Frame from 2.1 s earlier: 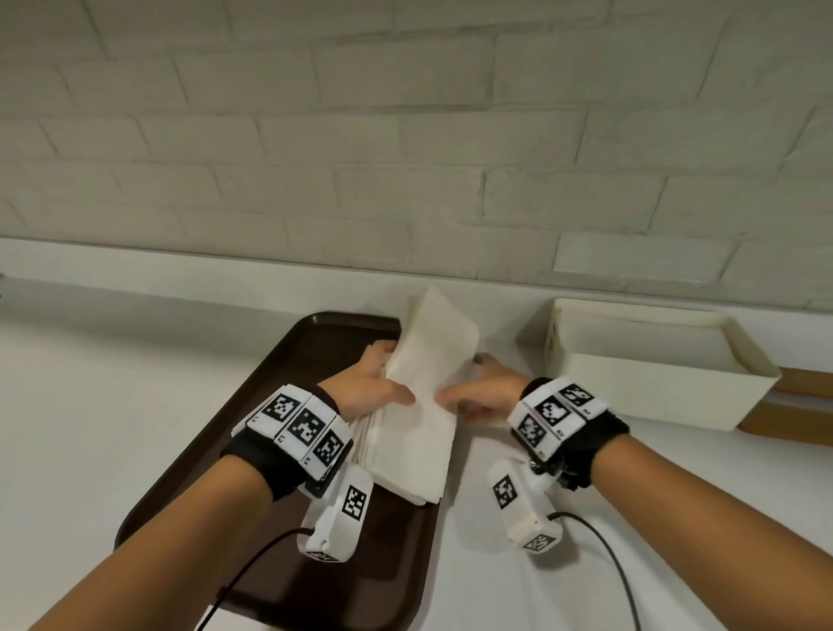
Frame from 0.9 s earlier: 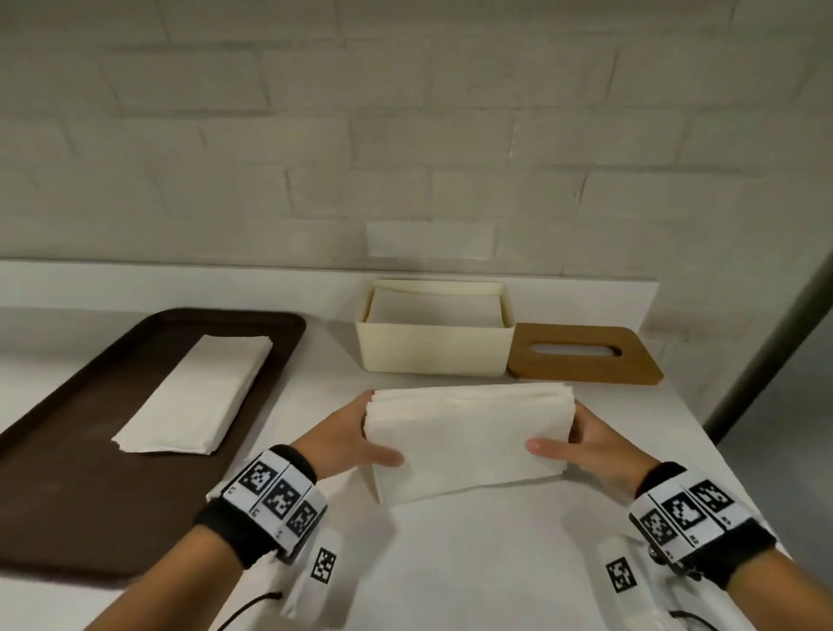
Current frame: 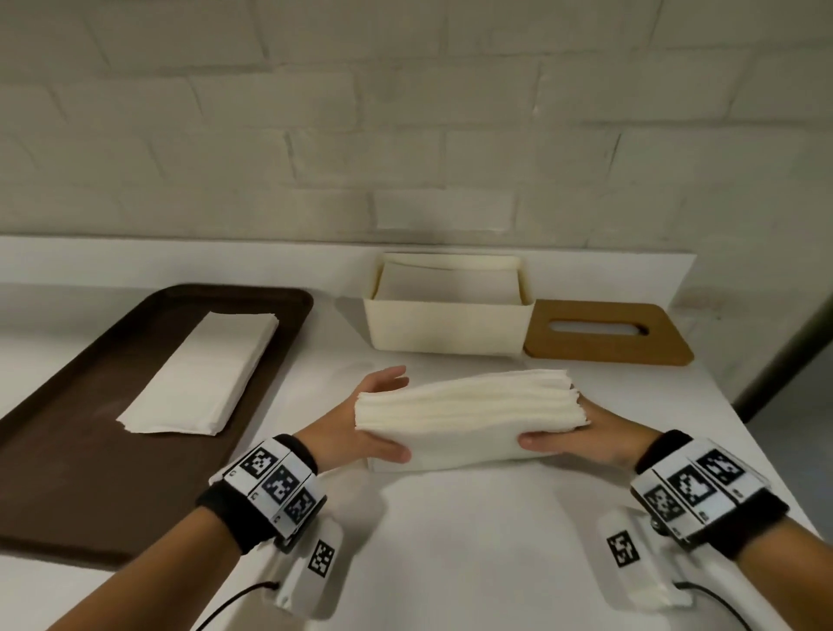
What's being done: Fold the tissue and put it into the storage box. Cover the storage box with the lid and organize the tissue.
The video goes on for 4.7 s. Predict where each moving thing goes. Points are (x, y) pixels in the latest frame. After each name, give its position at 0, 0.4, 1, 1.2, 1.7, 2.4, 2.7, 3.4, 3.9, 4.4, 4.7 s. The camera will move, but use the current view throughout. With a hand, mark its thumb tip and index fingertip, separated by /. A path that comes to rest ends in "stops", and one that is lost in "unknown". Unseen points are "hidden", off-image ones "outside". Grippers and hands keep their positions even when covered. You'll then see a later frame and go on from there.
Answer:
stack of white tissues: (469, 419) (467, 420) (474, 362) (464, 269) (446, 282) (451, 288) (456, 282) stops
slotted wooden lid: (605, 332) (605, 332) (605, 332) (605, 332) (605, 332) (605, 332) (605, 332) (598, 328) (503, 262) (424, 272) (428, 274)
left hand: (408, 459)/(408, 368) (405, 445)/(418, 399) (403, 375)/(407, 360) (393, 262)/(387, 265) (391, 269)/(382, 259) (432, 287)/(434, 277) (430, 282)/(422, 259) (393, 309)/(369, 291) (395, 313)/(374, 284) (386, 305)/(375, 278) (389, 305)/(376, 274)
right hand: (514, 448)/(515, 386) (530, 456)/(509, 416) (526, 380)/(519, 364) (512, 269)/(516, 268) (488, 274)/(519, 248) (471, 283)/(485, 306) (511, 253)/(509, 257) (579, 360)/(567, 321) (478, 292)/(467, 257) (406, 301)/(403, 270) (404, 303)/(399, 267)

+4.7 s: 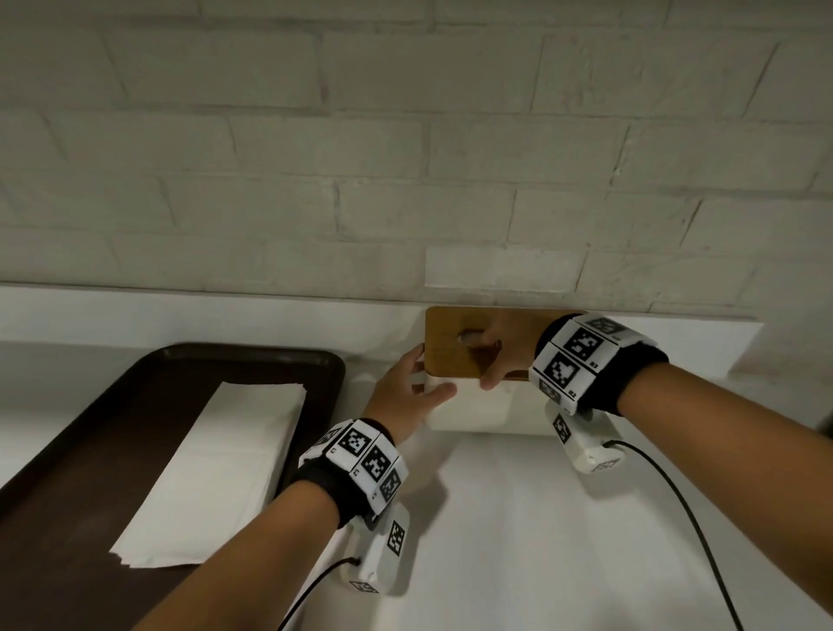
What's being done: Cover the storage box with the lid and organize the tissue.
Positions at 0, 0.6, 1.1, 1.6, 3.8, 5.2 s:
slotted wooden lid: (497, 343) (518, 346) (517, 350) (526, 349) (535, 347) (526, 350)
left hand: (458, 383)/(433, 341) (465, 333)/(434, 305) (467, 329)/(441, 309) (512, 338)/(498, 346) (500, 345)/(478, 340) (501, 336)/(475, 333)
right hand: (475, 379)/(458, 333) (568, 329)/(567, 313) (566, 328)/(561, 316) stops

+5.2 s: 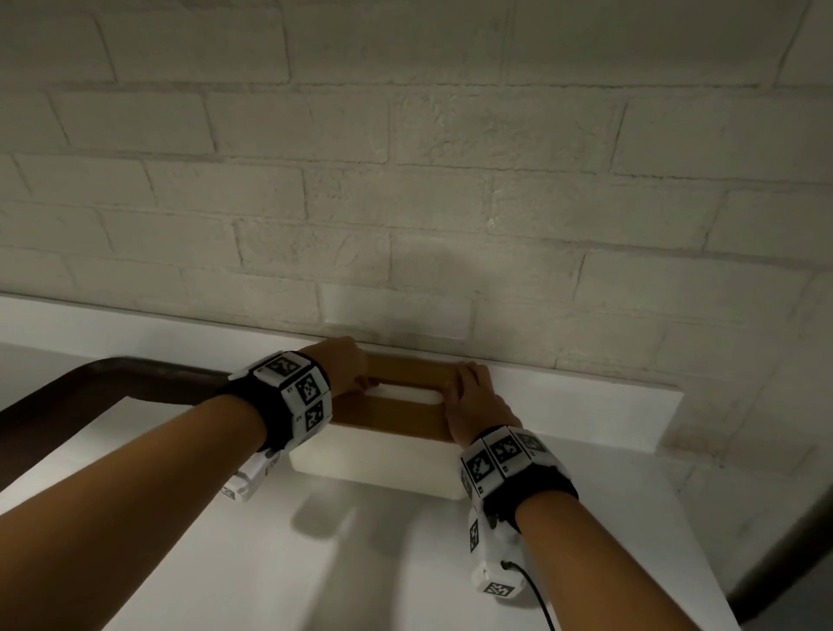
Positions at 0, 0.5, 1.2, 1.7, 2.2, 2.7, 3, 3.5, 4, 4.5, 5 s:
stack of white tissues: (405, 394) (405, 394) (405, 394) (405, 394) (405, 394) (405, 394) (405, 394) (418, 390) (386, 388) (399, 390) (386, 383)
slotted wooden lid: (394, 396) (404, 397) (393, 403) (398, 398) (422, 396) (392, 392) (397, 395) (402, 396) (392, 404) (401, 400) (404, 397)
left hand: (376, 378)/(363, 374) (371, 381)/(356, 384) (380, 380)/(376, 384) (366, 381)/(343, 381) (356, 370)/(351, 375) (345, 427)/(341, 345) (346, 426)/(342, 344) (345, 426)/(342, 347) (344, 425)/(349, 350) stops
right hand: (447, 376)/(452, 363) (442, 379)/(454, 364) (368, 384)/(382, 388) (379, 390)/(404, 370) (347, 407)/(373, 371) (356, 393)/(382, 381) (381, 384)/(394, 389) (384, 371)/(399, 376) (327, 386)/(351, 392) (344, 375)/(345, 379) (348, 384)/(354, 388)

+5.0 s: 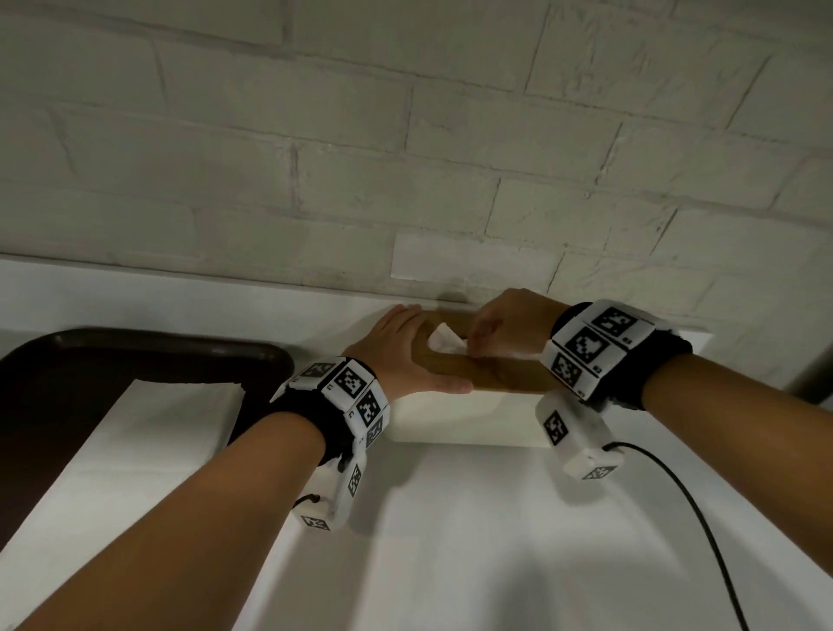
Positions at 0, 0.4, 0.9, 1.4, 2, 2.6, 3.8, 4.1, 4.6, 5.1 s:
stack of white tissues: (449, 341) (476, 346) (464, 336) (473, 333) (513, 352) (501, 339) (511, 339) (507, 340) (501, 342) (504, 345)
left hand: (467, 385)/(428, 311) (466, 314)/(430, 346) (458, 340)/(453, 331) (433, 334)/(426, 334) (495, 349)/(485, 353) (477, 318)/(465, 322) (477, 316)/(463, 311) (477, 318)/(464, 314) (474, 321)/(463, 317) (467, 325)/(457, 322)
right hand: (463, 345)/(463, 349) (489, 338)/(491, 333) (461, 350)/(446, 336) (500, 342)/(500, 338) (509, 341)/(503, 352) (524, 354)/(526, 356) (542, 358)/(516, 337) (522, 358)/(531, 352) (523, 370)/(511, 361) (534, 365)/(520, 356)

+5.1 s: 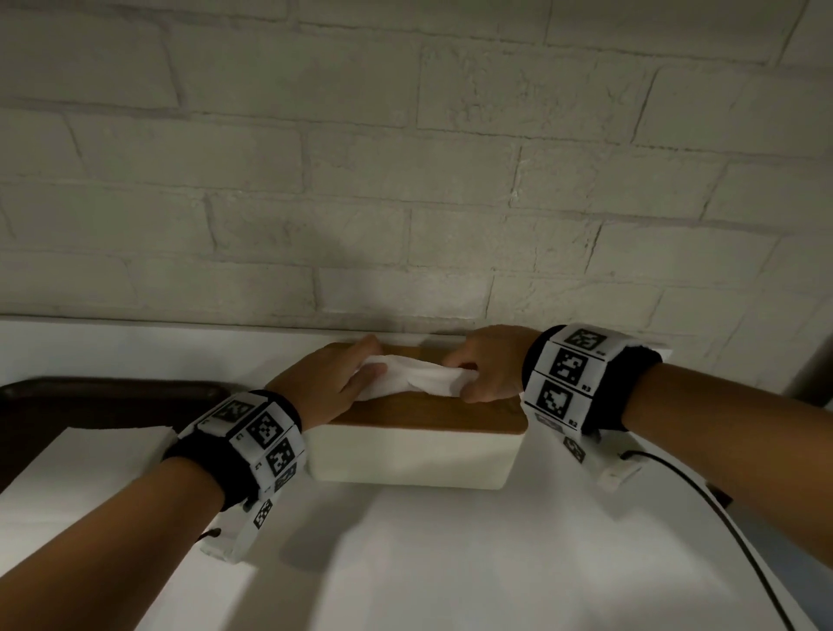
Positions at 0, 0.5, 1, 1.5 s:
left hand: (383, 358)/(379, 354) (382, 345)/(377, 339) (380, 350)/(377, 342) (350, 349)/(344, 360)
right hand: (454, 395)/(444, 386) (453, 394)/(456, 379) (470, 366)/(471, 357) (483, 335)/(469, 334)

